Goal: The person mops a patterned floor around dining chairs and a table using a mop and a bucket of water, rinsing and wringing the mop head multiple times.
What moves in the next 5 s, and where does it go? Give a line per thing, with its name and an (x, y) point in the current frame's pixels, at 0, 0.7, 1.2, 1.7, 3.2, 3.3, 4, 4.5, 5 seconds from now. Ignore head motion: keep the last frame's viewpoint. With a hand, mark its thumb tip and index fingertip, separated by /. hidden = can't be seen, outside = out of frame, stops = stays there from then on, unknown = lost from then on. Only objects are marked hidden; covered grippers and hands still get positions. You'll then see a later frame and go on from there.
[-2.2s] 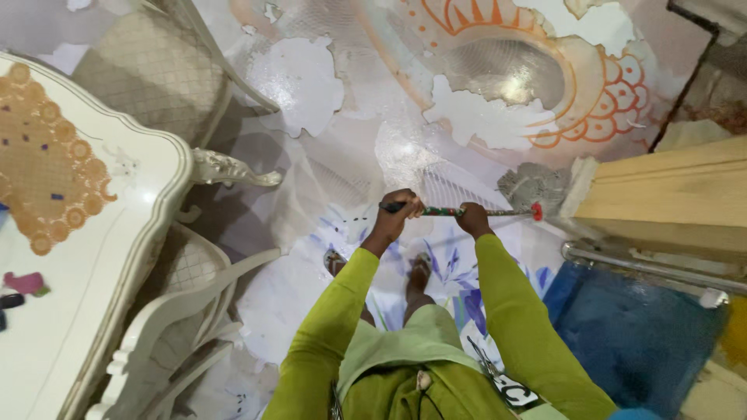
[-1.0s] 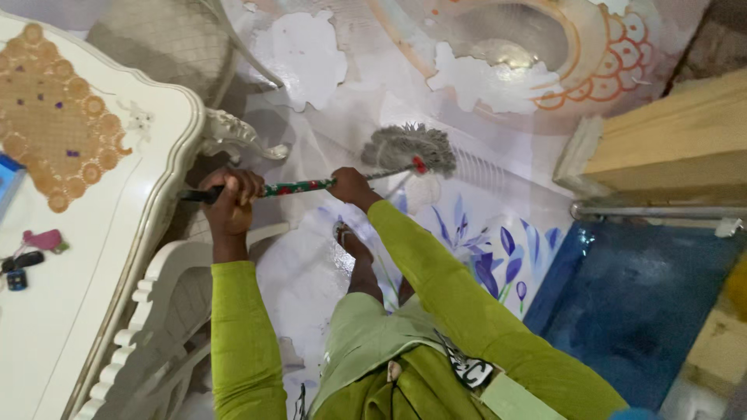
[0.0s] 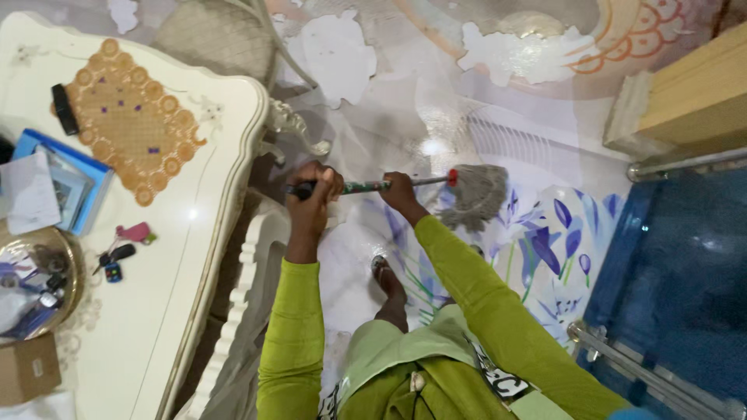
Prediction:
string mop with green floral handle: (418, 182) (381, 245) (545, 326) (433, 325) (419, 341) (415, 323) (381, 253) (364, 254) (486, 364)
left hand: (335, 174)/(326, 190) (376, 272)/(360, 274) (535, 342)/(522, 344) (356, 352)/(342, 362) (485, 354)/(486, 355) (489, 344)/(487, 346) (439, 281)/(443, 281) (414, 291)/(414, 290) (544, 397)/(532, 377)
right hand: (376, 185)/(385, 187) (373, 234)/(387, 231) (523, 302)/(531, 308) (395, 292)/(408, 297) (521, 418)/(527, 409) (529, 409)/(541, 405) (472, 332)/(484, 335) (441, 347)/(453, 344) outside

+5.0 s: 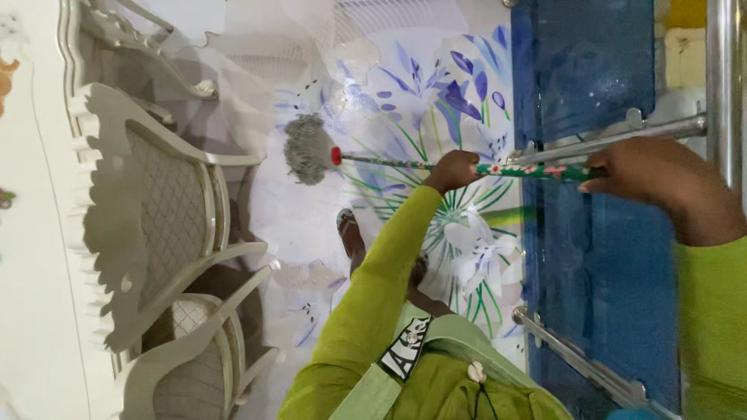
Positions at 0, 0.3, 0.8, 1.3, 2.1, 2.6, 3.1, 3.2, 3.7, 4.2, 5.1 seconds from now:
string mop with green floral handle: (418, 166) (410, 200) (270, 219) (355, 199) (426, 201) (388, 232) (458, 272) (437, 286) (235, 375) (306, 417) outside
left hand: (483, 178)/(469, 169) (478, 205)/(467, 204) (315, 223)/(304, 217) (419, 197)/(400, 190) (447, 197)/(434, 197) (272, 291)/(280, 297) (376, 285)/(373, 293) (348, 298)/(346, 309) outside outside outside
right hand: (591, 186)/(606, 183) (580, 215)/(585, 211) (369, 228)/(374, 221) (483, 208)/(485, 198) (441, 211)/(433, 186) (340, 239)/(345, 237) (414, 267)/(420, 265) (397, 276)/(401, 275) (245, 334)/(252, 330) (303, 366)/(313, 363) (373, 396)/(382, 393)

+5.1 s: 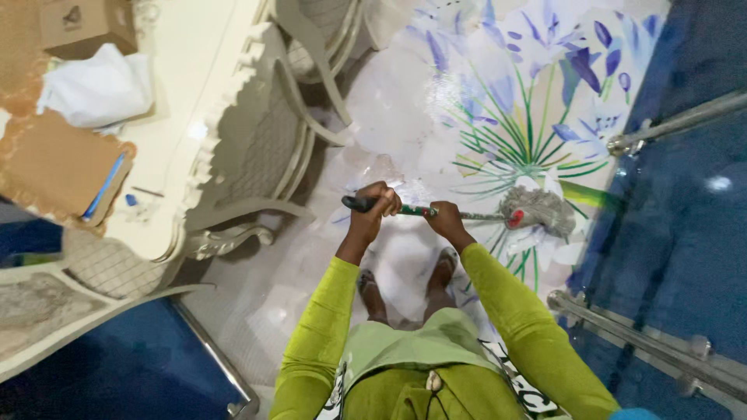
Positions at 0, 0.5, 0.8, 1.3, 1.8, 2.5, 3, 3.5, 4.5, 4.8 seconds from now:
string mop with green floral handle: (465, 216) (328, 219) (350, 218) (343, 220) (385, 203) (338, 210) (364, 220) (431, 226) (405, 280) (459, 320)
left hand: (393, 193)/(383, 207) (399, 243)/(382, 243) (443, 257)/(436, 252) (407, 263)/(394, 246) (397, 257)/(386, 242) (392, 239)/(381, 224) (407, 238)/(398, 219) (442, 231)/(439, 214) (386, 276)/(383, 277) (413, 330)/(406, 330)
right hand: (422, 212)/(430, 215) (347, 207)/(348, 209) (456, 249)/(453, 246) (405, 264)/(405, 263) (510, 260)/(494, 246) (402, 260)/(399, 250) (494, 280)/(482, 260) (452, 226)/(448, 199) (411, 275)/(413, 276) (462, 305)/(462, 305)

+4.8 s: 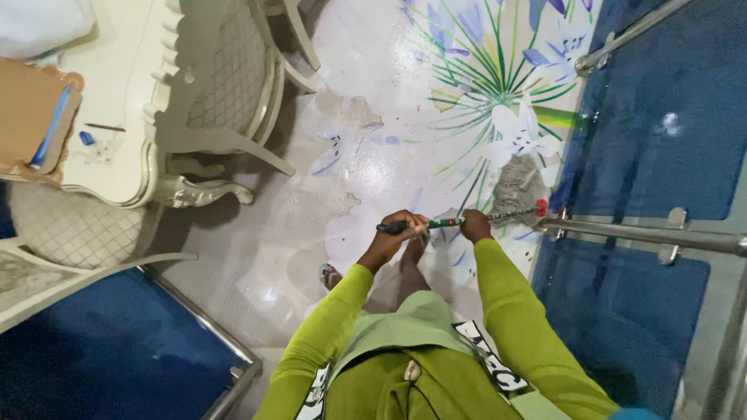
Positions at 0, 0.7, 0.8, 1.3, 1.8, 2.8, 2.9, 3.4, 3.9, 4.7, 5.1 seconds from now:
string mop with green floral handle: (460, 222) (250, 259) (226, 266) (317, 324) (437, 350) (171, 418) outside outside outside outside (231, 382)
left hand: (417, 228)/(411, 228) (197, 326)/(191, 320) (216, 349)/(204, 340) (238, 381)/(246, 379) (400, 367)/(397, 370) outside outside outside outside outside (314, 410)/(310, 405)
right hand: (459, 216)/(459, 217) (250, 250)/(257, 246) (242, 262)/(246, 257) (327, 298)/(334, 297) (427, 332)/(440, 332) (182, 382)/(188, 376) (192, 385)/(198, 379) (315, 395)/(323, 392) outside (247, 416)/(245, 401) outside/(308, 413)

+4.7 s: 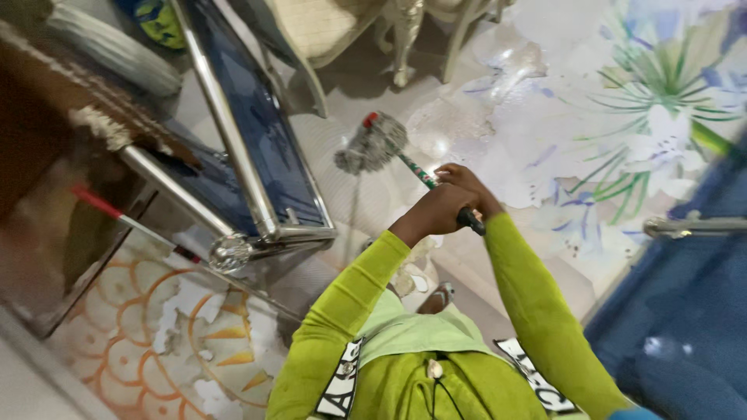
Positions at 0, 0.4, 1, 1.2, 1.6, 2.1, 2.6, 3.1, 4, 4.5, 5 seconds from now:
string mop with green floral handle: (414, 169) (421, 157) (354, 93) (354, 98) (410, 124) (460, 150) (412, 192) (453, 242) (389, 272) (351, 264) (437, 347)
left hand: (473, 215)/(468, 212) (483, 218)/(481, 212) (360, 165)/(334, 147) (371, 167)/(350, 151) (445, 155)/(430, 134) (532, 142)/(523, 108) (423, 201)/(417, 210) (431, 209)/(428, 219) (401, 284)/(385, 295) (394, 312)/(386, 314) (555, 372)/(530, 362)
right hand: (441, 179)/(433, 175) (479, 233)/(484, 212) (379, 148)/(377, 128) (390, 173)/(387, 149) (521, 207)/(515, 204) (529, 120)/(530, 99) (386, 199)/(384, 194) (434, 241)/(447, 247) (375, 245)/(374, 241) (351, 245)/(343, 246) (445, 304)/(440, 296)

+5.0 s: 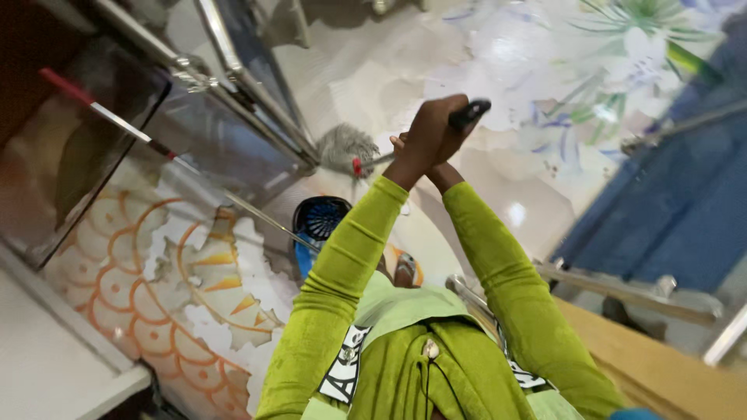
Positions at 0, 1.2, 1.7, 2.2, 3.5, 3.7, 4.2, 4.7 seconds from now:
string mop with green floral handle: (388, 156) (459, 262) (480, 356) outside outside outside outside outside
left hand: (481, 113)/(461, 115) (472, 235)/(453, 243) (554, 385)/(531, 371) outside outside outside outside outside
right hand: (401, 140)/(399, 139) (453, 240)/(457, 248) (463, 299)/(459, 305) outside outside outside outside outside

